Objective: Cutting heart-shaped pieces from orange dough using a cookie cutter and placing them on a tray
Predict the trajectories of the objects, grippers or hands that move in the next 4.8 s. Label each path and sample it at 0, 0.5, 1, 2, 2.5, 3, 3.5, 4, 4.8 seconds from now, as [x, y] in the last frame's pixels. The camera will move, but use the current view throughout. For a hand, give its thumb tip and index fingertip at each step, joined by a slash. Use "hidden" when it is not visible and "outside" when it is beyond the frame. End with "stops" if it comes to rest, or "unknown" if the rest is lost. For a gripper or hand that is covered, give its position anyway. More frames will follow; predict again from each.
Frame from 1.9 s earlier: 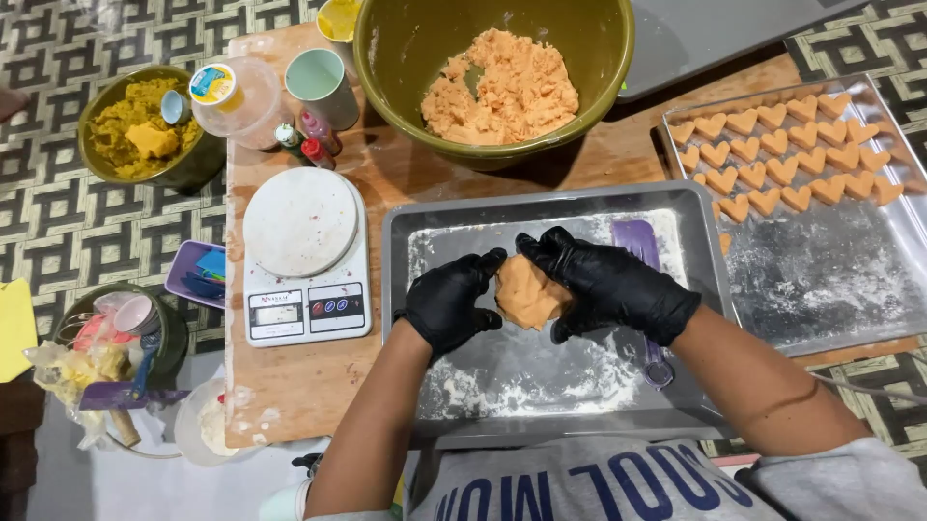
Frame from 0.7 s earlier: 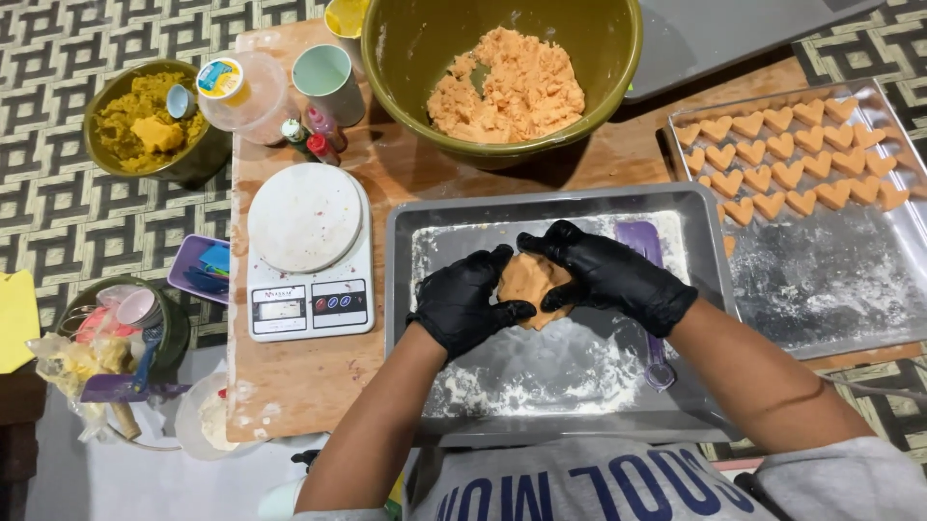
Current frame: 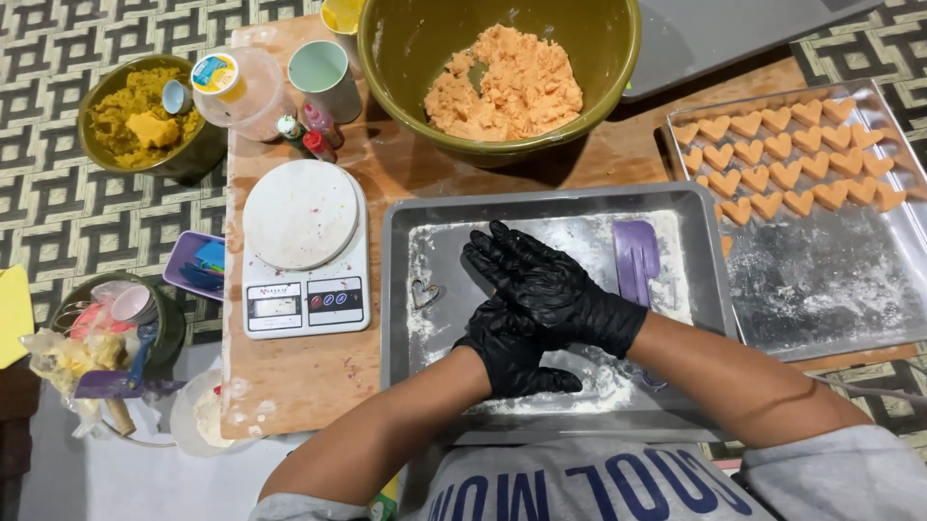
left hand: [580, 377]/[582, 308] [582, 373]/[584, 322] [577, 341]/[580, 294] [578, 315]/[586, 276] [573, 296]/[585, 259] [566, 292]/[575, 254] [570, 349]/[561, 294] [563, 336]/[547, 268] [462, 254]/[453, 231]
right hand: [488, 324]/[471, 254] [471, 282]/[470, 231] [487, 326]/[465, 266] [470, 293]/[462, 258] [567, 303]/[580, 302] [480, 352]/[447, 310] [496, 313]/[482, 256] [498, 296]/[493, 224] [515, 244]/[507, 226]

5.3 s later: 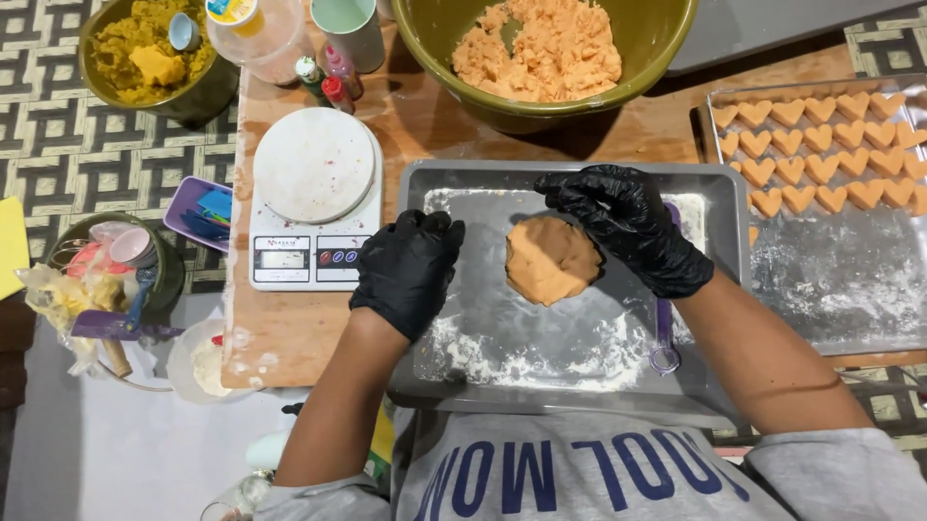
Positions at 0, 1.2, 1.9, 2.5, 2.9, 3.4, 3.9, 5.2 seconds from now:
metal heart-shaped cookie cutter: hidden [537, 197] [533, 194] [548, 211] [547, 215] [513, 192] [475, 166] [531, 202]
left hand: [464, 239]/[456, 225] [545, 217]/[535, 195] [542, 208]/[531, 192] [558, 213]/[548, 201] [549, 222]/[543, 196] [546, 222]/[537, 198] [490, 179]/[481, 180] [532, 221]/[528, 213]
right hand: [556, 197]/[560, 184] [542, 204]/[541, 188] [549, 200]/[543, 191] [557, 184]/[545, 212] [563, 211]/[544, 208] [567, 226]/[549, 215] [532, 266]/[522, 221] [544, 200]/[539, 183]

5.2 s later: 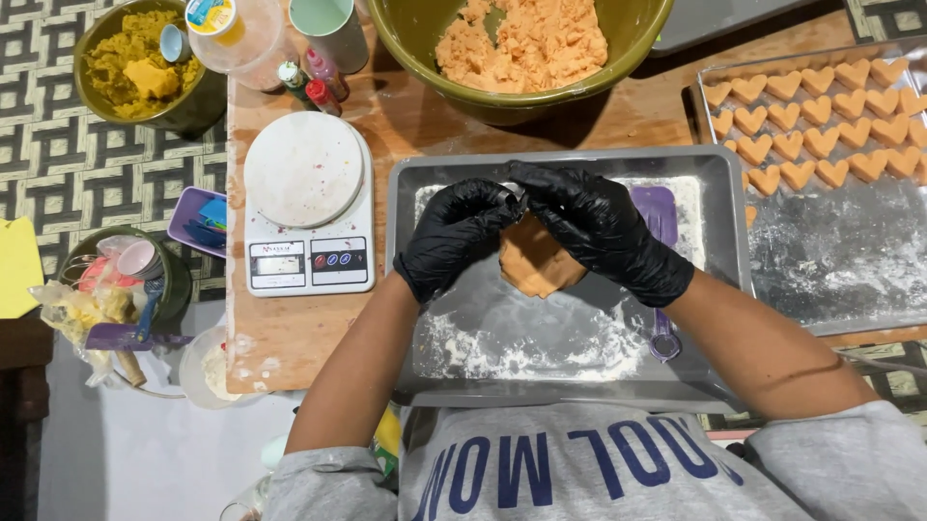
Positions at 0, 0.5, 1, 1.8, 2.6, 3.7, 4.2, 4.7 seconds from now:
metal heart-shaped cookie cutter: [514, 197] [520, 208] [510, 199] [539, 226] stops
left hand: [515, 216]/[511, 209] [519, 208]/[523, 207] [510, 201]/[506, 182] [514, 212]/[512, 215] [529, 234]/[527, 206] [541, 232]/[515, 208] [540, 223]/[521, 234] [537, 217]/[517, 232]
right hand: [525, 195]/[518, 178] [529, 200]/[532, 188] [520, 214]/[519, 209] [549, 225]/[540, 217] [561, 219]/[545, 204] [554, 235]/[558, 216] [549, 236]/[559, 210] [546, 241]/[560, 213]

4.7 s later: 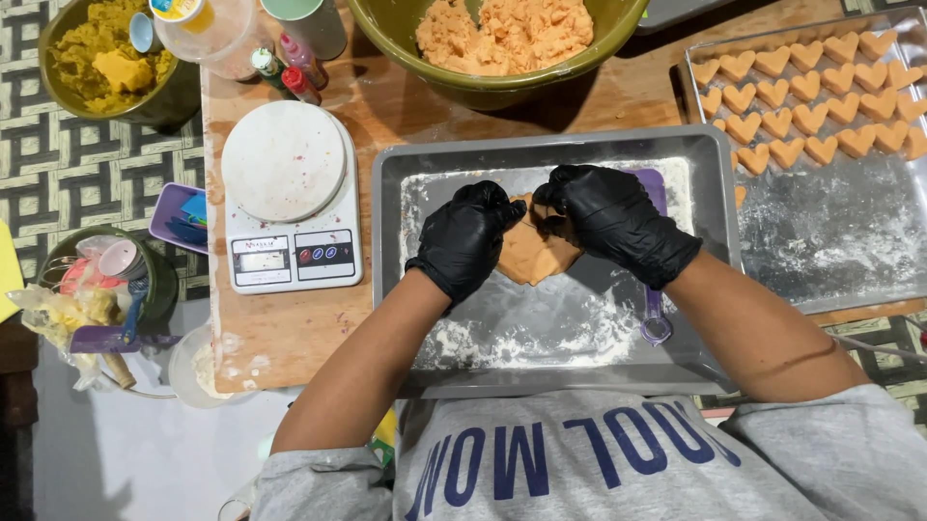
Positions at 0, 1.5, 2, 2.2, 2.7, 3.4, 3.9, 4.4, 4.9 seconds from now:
left hand: [526, 205]/[506, 220] [516, 233]/[520, 179] [530, 230]/[525, 177] [528, 226]/[523, 175] [526, 225]/[521, 179] [526, 229]/[521, 181] [527, 229]/[519, 179] [523, 222]/[515, 179] [497, 226]/[523, 170]
right hand: [536, 229]/[550, 200] [559, 210]/[551, 172] [570, 218]/[548, 189] [561, 219]/[550, 181] [541, 205]/[540, 174] [531, 232]/[546, 219] [541, 229]/[536, 179] [543, 221]/[540, 190] [528, 202]/[526, 188]

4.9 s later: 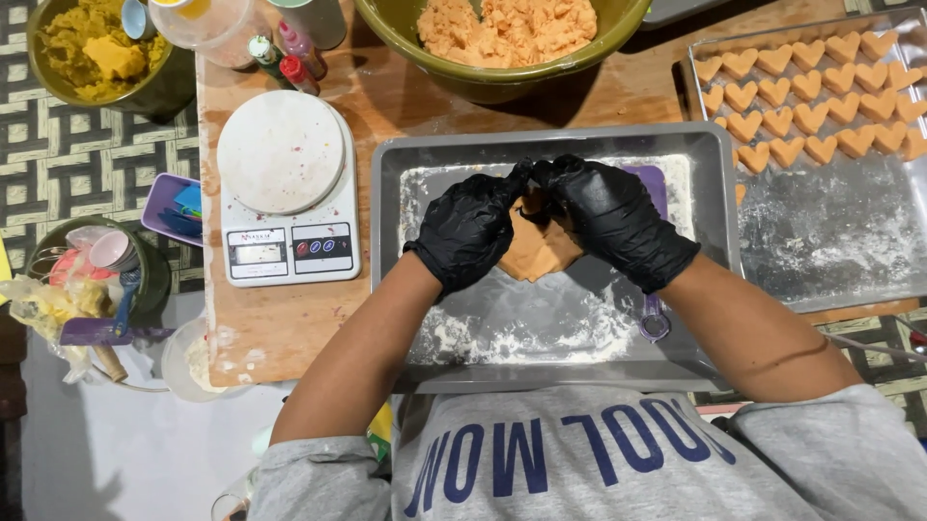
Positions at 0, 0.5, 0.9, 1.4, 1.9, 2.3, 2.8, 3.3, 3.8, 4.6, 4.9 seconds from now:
metal heart-shaped cookie cutter: [532, 205] [531, 206] [529, 207] [529, 208] [532, 206] [538, 178] [528, 196] [520, 175] [462, 152] [492, 169] [468, 141]
left hand: [499, 222]/[526, 165] [501, 223]/[525, 164] [504, 220]/[523, 167] [496, 227]/[527, 165] [524, 223]/[510, 168] [527, 203]/[521, 158] [528, 200]/[522, 153] [526, 191]/[520, 151] [471, 156]/[465, 124] [487, 168]/[488, 136] [459, 133]/[463, 109]
right hand: [532, 198]/[530, 183] [531, 204]/[531, 182] [516, 210]/[524, 187] [529, 204]/[525, 193] [525, 196]/[534, 177] [545, 191]/[531, 150] [539, 209]/[519, 151] [518, 191]/[525, 115] [542, 188]/[521, 183] [541, 171]/[535, 148] [529, 186]/[537, 180]

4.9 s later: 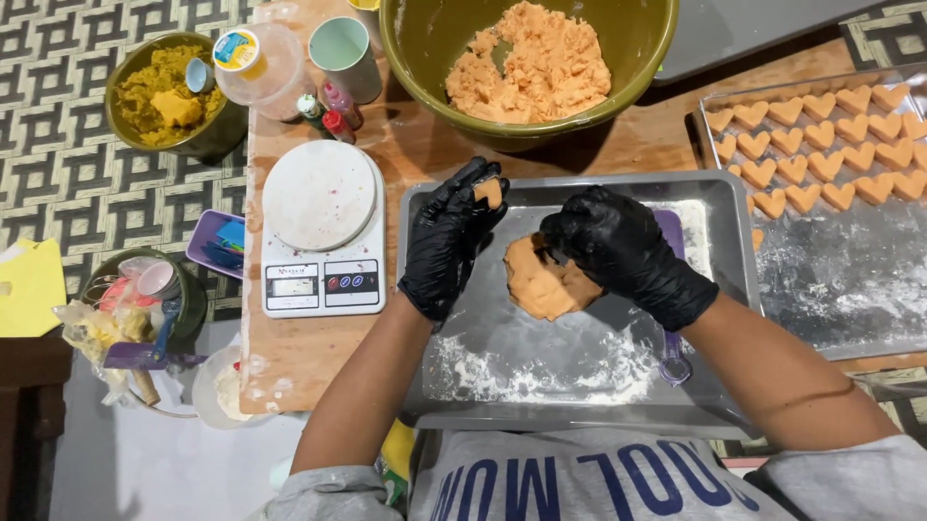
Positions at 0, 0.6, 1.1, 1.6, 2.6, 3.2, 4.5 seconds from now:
metal heart-shaped cookie cutter: [488, 192] [513, 215] [529, 232] [534, 239] [510, 209] [516, 223] [515, 244]
left hand: [480, 186]/[484, 164] [504, 205]/[508, 182] [516, 218]/[524, 193] [526, 223]/[534, 194] [511, 212]/[512, 176] [514, 232]/[517, 201] [525, 241]/[520, 209]
right hand: [544, 233]/[552, 227] [565, 221]/[570, 217] [548, 218]/[558, 211] [541, 236]/[547, 220] [585, 204]/[585, 200] [561, 225]/[559, 217] [550, 254]/[537, 234]

